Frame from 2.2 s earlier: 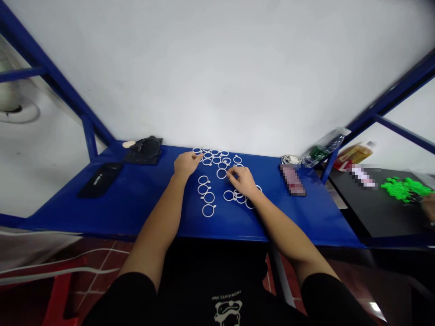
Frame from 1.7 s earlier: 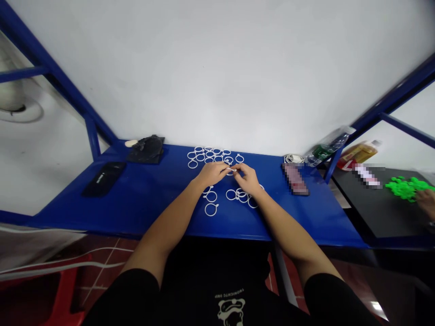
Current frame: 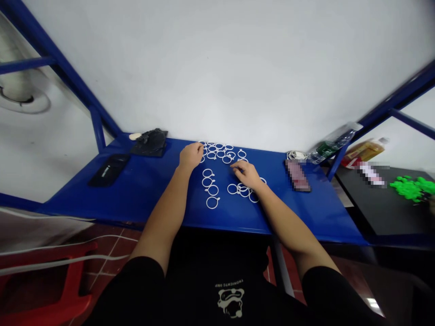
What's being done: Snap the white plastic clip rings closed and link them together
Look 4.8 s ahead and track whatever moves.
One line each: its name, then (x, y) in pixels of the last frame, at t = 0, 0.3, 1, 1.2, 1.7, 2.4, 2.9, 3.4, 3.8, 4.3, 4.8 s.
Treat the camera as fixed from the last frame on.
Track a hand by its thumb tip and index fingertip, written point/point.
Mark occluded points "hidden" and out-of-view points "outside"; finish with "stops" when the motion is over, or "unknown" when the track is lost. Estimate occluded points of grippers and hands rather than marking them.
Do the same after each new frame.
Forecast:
white plastic clip ring: (200, 158) (190, 157) stops
white plastic clip ring: (207, 173) (209, 174) (231, 168) (233, 169) (232, 169) (233, 169) (234, 170) (234, 167) (235, 167) (214, 167) (212, 163)
left hand: (203, 148)/(205, 149) (212, 167)/(216, 166) (228, 163)/(232, 163) (231, 165)/(233, 166) (231, 165)/(232, 167) (231, 166)/(232, 168) (232, 167)/(232, 169) (234, 167)/(233, 168) (234, 167)/(233, 168) (215, 170)/(211, 168) (214, 160)/(213, 157)
right hand: (235, 169)/(229, 168) (234, 169)/(229, 169) (232, 168)/(229, 168) (235, 166)/(232, 168) (235, 167)/(234, 173) (235, 168)/(236, 174) (236, 169)/(236, 173) (238, 170)/(234, 172) (240, 169)/(234, 170) (237, 168)/(232, 163) (233, 183)/(234, 179)

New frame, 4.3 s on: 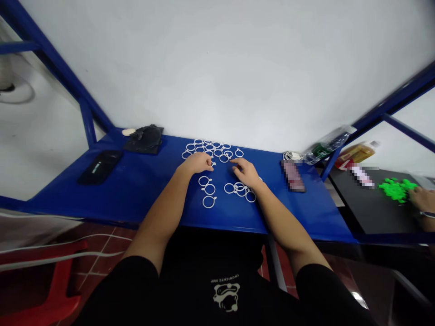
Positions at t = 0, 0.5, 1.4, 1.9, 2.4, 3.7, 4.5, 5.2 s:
white plastic clip ring: (229, 188) (230, 187) (235, 163) (234, 162) (236, 165) (240, 161) stops
white plastic clip ring: (239, 187) (239, 187) (239, 187) (239, 187) (239, 187) (239, 177) (234, 169) (234, 165)
left hand: (212, 168)/(208, 166) (211, 158)/(210, 155) (235, 165)/(233, 166) (232, 161)/(233, 163) (236, 167)/(235, 169) (227, 166)/(227, 163) (233, 167)/(230, 168) (234, 167)/(229, 170)
right hand: (234, 167)/(229, 162) (230, 182)/(231, 178) (238, 159)/(237, 162) (234, 164)/(232, 162) (238, 168)/(236, 167) (239, 175)/(239, 177) (237, 162)/(234, 163) (237, 168)/(232, 168)

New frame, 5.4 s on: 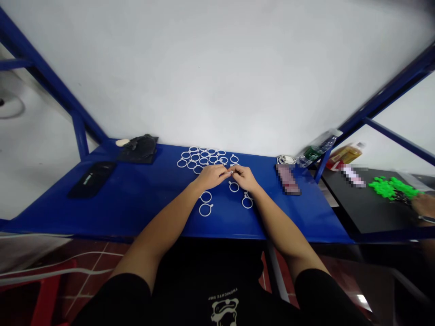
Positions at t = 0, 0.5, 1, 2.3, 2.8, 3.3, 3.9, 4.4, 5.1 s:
white plastic clip ring: hidden hidden hidden hidden hidden (200, 188) (202, 187) (213, 183) (229, 178)
white plastic clip ring: (230, 171) (222, 174) (221, 174) hidden hidden hidden (213, 171) stops
white plastic clip ring: (234, 187) (234, 187) (235, 179) (229, 173) (229, 173) (222, 173) stops
left hand: (230, 174)/(225, 177) (223, 174)/(224, 173) (223, 174)/(226, 167) (229, 172)/(226, 176) (229, 172)/(226, 176) (219, 174)/(214, 174) (208, 189)/(203, 185) (210, 186)/(210, 186) (229, 172)/(230, 175)
right hand: (234, 174)/(227, 174) (234, 182)/(230, 177) (236, 178)/(234, 178) (232, 173)/(230, 174) (234, 174)/(229, 174) (240, 175)/(234, 173) (239, 175)/(233, 172) (234, 172)/(230, 166) (232, 173)/(233, 177)

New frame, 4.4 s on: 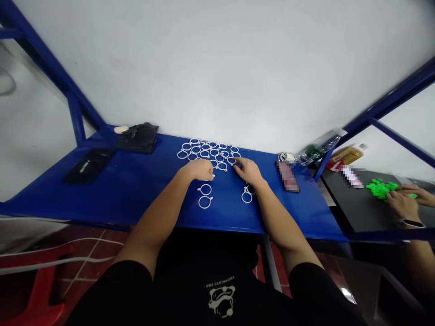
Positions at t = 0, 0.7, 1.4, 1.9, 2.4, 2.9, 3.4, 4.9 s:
white plastic clip ring: (213, 176) (230, 172) (231, 171) (235, 166) (237, 169) hidden hidden hidden
white plastic clip ring: (205, 189) (205, 189) (205, 189) (205, 189) (211, 179) (226, 168) (233, 163) (232, 168)
left hand: (210, 179)/(209, 179) (230, 166)/(230, 169) (231, 168)/(232, 170) (218, 181)/(215, 175) (211, 177)/(210, 178) (223, 164)/(226, 160) (229, 163)/(234, 154) (232, 165)/(230, 169)
right hand: (235, 167)/(231, 160) (233, 168)/(234, 171) (235, 170)/(233, 172) (238, 168)/(233, 164) (235, 176)/(233, 169) (224, 174)/(224, 164) (229, 168)/(235, 166) (236, 169)/(232, 170)

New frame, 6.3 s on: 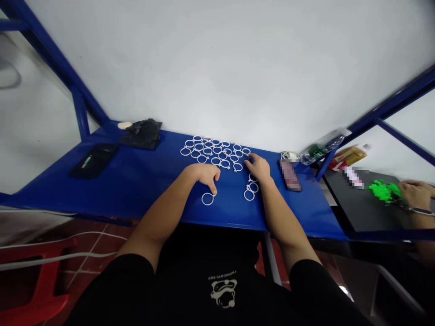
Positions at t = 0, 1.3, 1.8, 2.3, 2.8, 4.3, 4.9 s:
white plastic clip ring: (207, 198) (231, 167) (232, 166) (237, 167) (237, 166) hidden hidden
white plastic clip ring: (249, 195) (249, 195) (249, 195) (249, 195) (249, 194) (231, 175) (231, 175)
white plastic clip ring: (254, 187) (254, 187) (254, 187) (254, 187) (254, 187) (237, 162) (242, 168)
left hand: (215, 194)/(216, 182) (231, 166)/(230, 162) (231, 166)/(232, 164) (235, 168)/(234, 165) (249, 197)/(255, 184) (235, 164)/(239, 157) (235, 172)/(242, 172)
right hand: (246, 160)/(247, 155) (233, 165)/(229, 163) (237, 167)/(235, 166) (252, 159)/(246, 154) (250, 157)/(247, 151) (238, 161)/(236, 163) (237, 163)/(237, 167)

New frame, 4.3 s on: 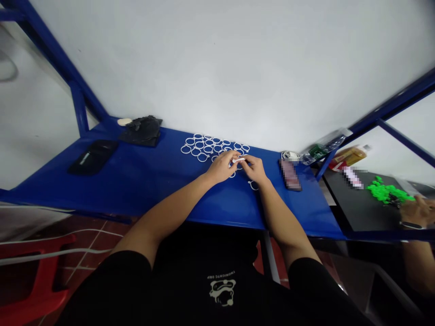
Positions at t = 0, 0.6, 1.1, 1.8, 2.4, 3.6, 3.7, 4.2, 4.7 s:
white plastic clip ring: (238, 160) (242, 166) (243, 166) (244, 165) (246, 164) (247, 161) (247, 161) (247, 161) hidden
white plastic clip ring: (254, 185) (254, 185) (254, 185) (254, 185) (254, 185) (254, 185) (257, 185) (248, 168) (242, 153)
left hand: (235, 162)/(240, 155) (236, 170)/(243, 170) (234, 168)/(245, 169) (233, 169)/(242, 173) (234, 167)/(246, 168) (243, 180)/(247, 180) (248, 188)/(255, 185) (241, 175)/(244, 176) (232, 159)/(236, 154)
right hand: (239, 160)/(237, 161) (237, 162)/(237, 165) (237, 163)/(236, 164) (240, 159)/(239, 163) (241, 158)/(239, 162) (246, 160)/(247, 157) (248, 157)/(250, 156) (250, 152)/(248, 155) (238, 157)/(236, 158)

